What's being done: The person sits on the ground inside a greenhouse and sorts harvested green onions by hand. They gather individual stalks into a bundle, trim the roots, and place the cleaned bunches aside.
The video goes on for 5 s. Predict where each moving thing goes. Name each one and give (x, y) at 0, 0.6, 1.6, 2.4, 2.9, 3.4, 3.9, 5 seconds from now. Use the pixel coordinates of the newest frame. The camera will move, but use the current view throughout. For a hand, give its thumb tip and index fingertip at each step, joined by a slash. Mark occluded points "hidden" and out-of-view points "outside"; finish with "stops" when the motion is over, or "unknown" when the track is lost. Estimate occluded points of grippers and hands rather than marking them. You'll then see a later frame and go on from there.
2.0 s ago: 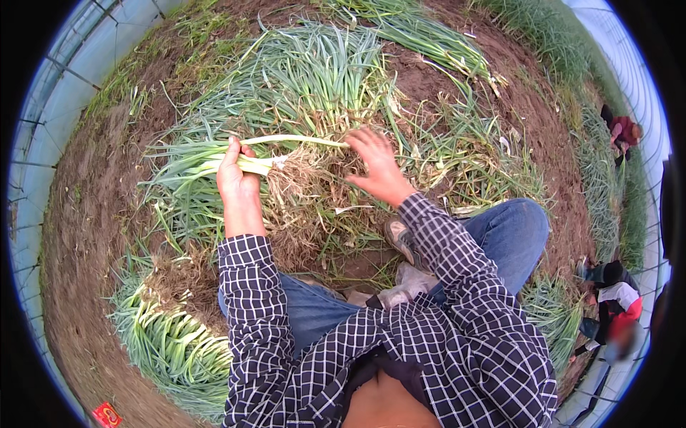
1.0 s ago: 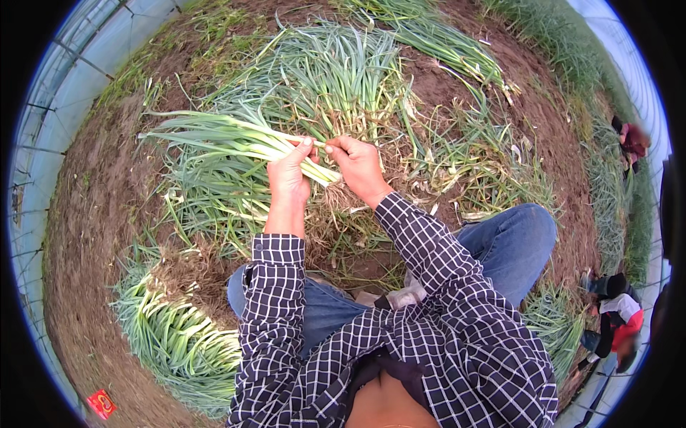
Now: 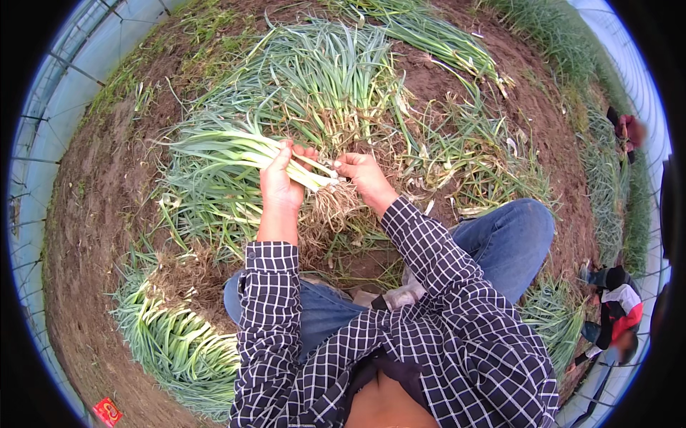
bunch of green onions: (270, 160) (210, 179) (216, 165) (298, 154) (268, 146) (280, 155) (278, 154) (289, 183)
green onion stalk: hidden (371, 111) (326, 60) (324, 141) (296, 144) (304, 149) (306, 147) (320, 126)
left hand: (286, 142)/(289, 138) (203, 151)/(208, 142) (235, 151)/(227, 140) (329, 165)/(323, 157) (295, 143)/(293, 139) (301, 149)/(297, 145) (299, 142)/(300, 137) (292, 166)/(298, 151)
right hand: (334, 163)/(332, 167) (373, 154)/(380, 147) (323, 87)/(318, 92) (338, 166)/(330, 172) (425, 171)/(419, 174) (438, 174)/(436, 170) (371, 202)/(363, 179) (354, 105)/(348, 114)

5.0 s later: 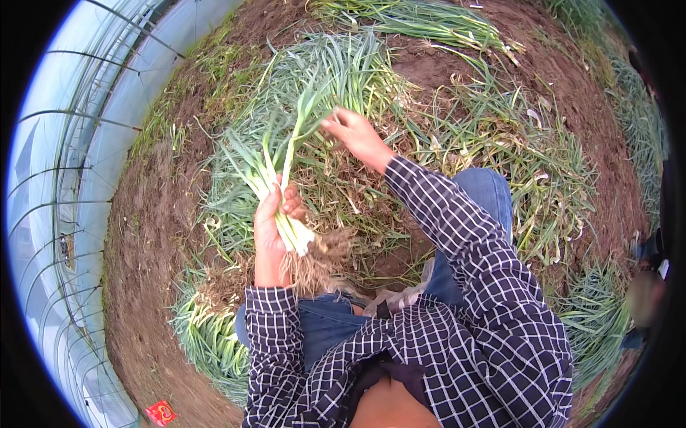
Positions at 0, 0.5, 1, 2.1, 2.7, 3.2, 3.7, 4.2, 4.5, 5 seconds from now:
bunch of green onions: (273, 201) (269, 200) (292, 198) (278, 183) (186, 227) (215, 219) (243, 193) (244, 189) (281, 188) (302, 180)
green onion stalk: hidden hidden hidden hidden hidden (361, 101) (361, 118) (313, 73) (342, 148) (328, 173)
left hand: (271, 188)/(279, 174) (266, 199)/(275, 182) (306, 203)/(308, 187) (282, 168)/(279, 160) (178, 215)/(181, 209) (210, 204)/(211, 199) (251, 179)/(251, 174) (258, 177)/(256, 172) (305, 185)/(300, 179) (337, 183)/(333, 177)
right hand: (326, 122)/(326, 129) (333, 107)/(332, 119) (351, 137)/(348, 136) (431, 96)/(415, 107) (408, 109)/(411, 105) (366, 129)/(369, 127) (363, 134)/(360, 137) (321, 91)/(316, 95) (360, 165)/(354, 171) (347, 176)/(345, 182)

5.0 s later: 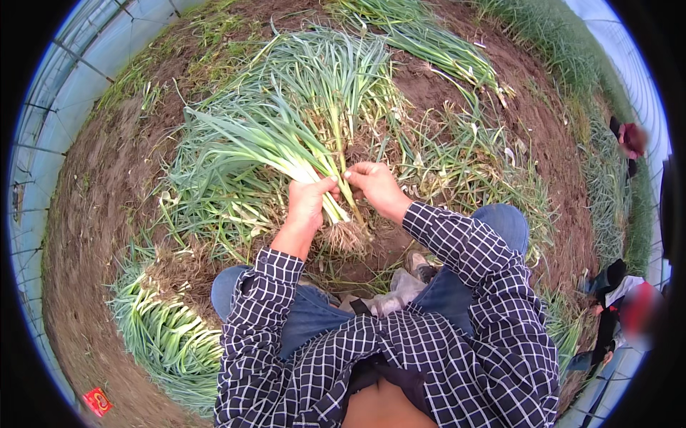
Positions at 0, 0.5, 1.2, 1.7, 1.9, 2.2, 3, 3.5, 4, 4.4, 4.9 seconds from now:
bunch of green onions: (297, 168) (264, 163) (280, 168) (271, 166) (290, 172) (252, 169) (220, 164) (243, 157) (285, 161) (303, 164) (268, 156)
green onion stalk: (327, 166) (296, 153) (302, 161) (303, 168) (311, 173) (273, 169) hidden hidden hidden hidden hidden
green onion stalk: hidden hidden hidden hidden hidden hidden (345, 82) (359, 91) (328, 167) (336, 167) (302, 144)
left hand: (335, 179)/(331, 171) (289, 150)/(283, 146) (316, 172)/(307, 166) (302, 164)/(296, 158) (319, 173)/(312, 167) (272, 160)/(264, 149) (231, 155)/(233, 146) (264, 147)/(259, 142) (318, 163)/(315, 157) (334, 164)/(330, 159) (292, 140)/(288, 137)
right hand: (347, 173)/(343, 179) (434, 146)/(432, 146) (354, 193)/(357, 187) (358, 198)/(365, 194) (342, 199)/(349, 194) (345, 163)/(347, 162) (352, 115)/(347, 112) (367, 149)/(366, 145) (370, 216)/(367, 207) (346, 176)/(348, 178) (445, 138)/(438, 138)

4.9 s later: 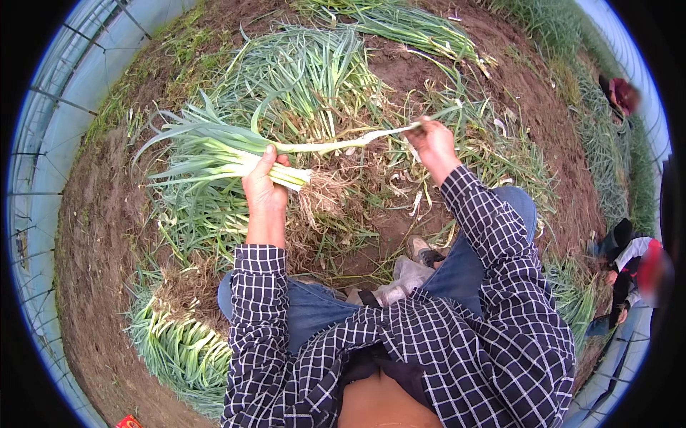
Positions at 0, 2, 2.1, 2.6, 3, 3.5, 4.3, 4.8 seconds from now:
bunch of green onions: (249, 166) (282, 166) (282, 167) (269, 168) (260, 168) (150, 198) (181, 186) (247, 170)
green onion stalk: (281, 148) (305, 172) (305, 172) (286, 166) (269, 153) hidden hidden hidden
green onion stalk: hidden hidden hidden hidden hidden hidden (349, 71) (323, 125)
left hand: (269, 146)/(265, 143) (303, 160)/(302, 152) (304, 161)/(302, 153) (267, 154)/(273, 150) (246, 145)/(256, 145) (149, 182)/(150, 165) (171, 169)/(178, 156) (274, 163)/(265, 153)
right hand: (426, 118)/(419, 119) (355, 168)/(352, 166) (362, 165)/(358, 162) (344, 177)/(342, 185) (322, 207)/(317, 200) (426, 135)/(429, 122) (364, 114)/(365, 112) (366, 169)/(363, 159)

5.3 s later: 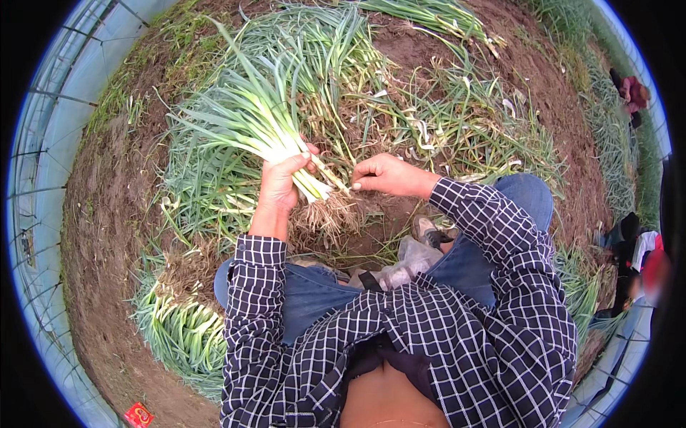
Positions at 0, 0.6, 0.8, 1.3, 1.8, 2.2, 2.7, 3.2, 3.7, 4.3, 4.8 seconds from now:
bunch of green onions: (279, 148) (292, 146) (284, 141) (276, 141) (320, 156) (322, 156) (334, 161) (261, 147) (152, 184) (214, 148) (223, 150)
green onion stalk: (305, 150) (315, 139) (312, 137) (309, 149) (346, 163) hidden hidden hidden hidden hidden hidden
thin green onion stalk: hidden hidden hidden hidden hidden hidden hidden hidden (338, 96) (342, 86) (384, 70)
left hand: (308, 154)/(302, 137) (330, 155)/(329, 148) (322, 147)/(320, 141) (309, 148)/(304, 137) (354, 184)/(347, 169) (356, 189)/(349, 174) (357, 205)/(352, 192) (262, 155)/(274, 134) (128, 185)/(138, 157) (233, 138)/(227, 125) (244, 139)/(237, 126)
right hand: (357, 187)/(360, 186) (342, 174)/(344, 174) (348, 162)/(347, 164) (444, 79)/(441, 67) (359, 111)/(362, 106) (405, 83)/(406, 73) (405, 71)/(398, 74) (431, 77)/(437, 77) (339, 129)/(347, 124) (375, 131)/(374, 131) (416, 115)/(411, 113)

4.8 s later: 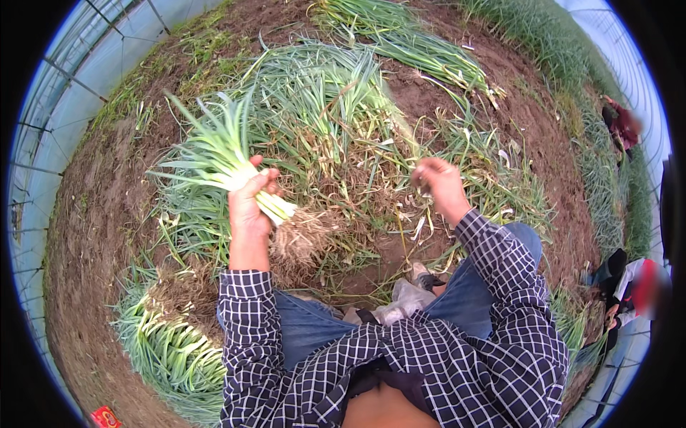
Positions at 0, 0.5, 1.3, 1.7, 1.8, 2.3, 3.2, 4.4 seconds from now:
bunch of green onions: (244, 180) (189, 198) (194, 200) (194, 200) (197, 196) (203, 191) (256, 184) (196, 196)
thin green onion stalk: hidden (344, 135) (330, 142) (344, 152) hidden hidden hidden hidden
thin green onion stalk: hidden hidden hidden hidden hidden (349, 137) (335, 157) hidden
left hand: (267, 173)/(259, 158) (189, 179)/(189, 168) (194, 177)/(195, 167) (196, 177)/(198, 166) (200, 172)/(203, 162) (209, 170)/(210, 159) (284, 180)/(276, 167) (209, 177)/(206, 166)
right hand: (424, 168)/(420, 165) (354, 162)/(356, 156) (356, 166)/(355, 166) (386, 168)/(389, 146) (433, 160)/(432, 144) (349, 174)/(352, 170) (368, 206)/(368, 203) (356, 161)/(362, 153)

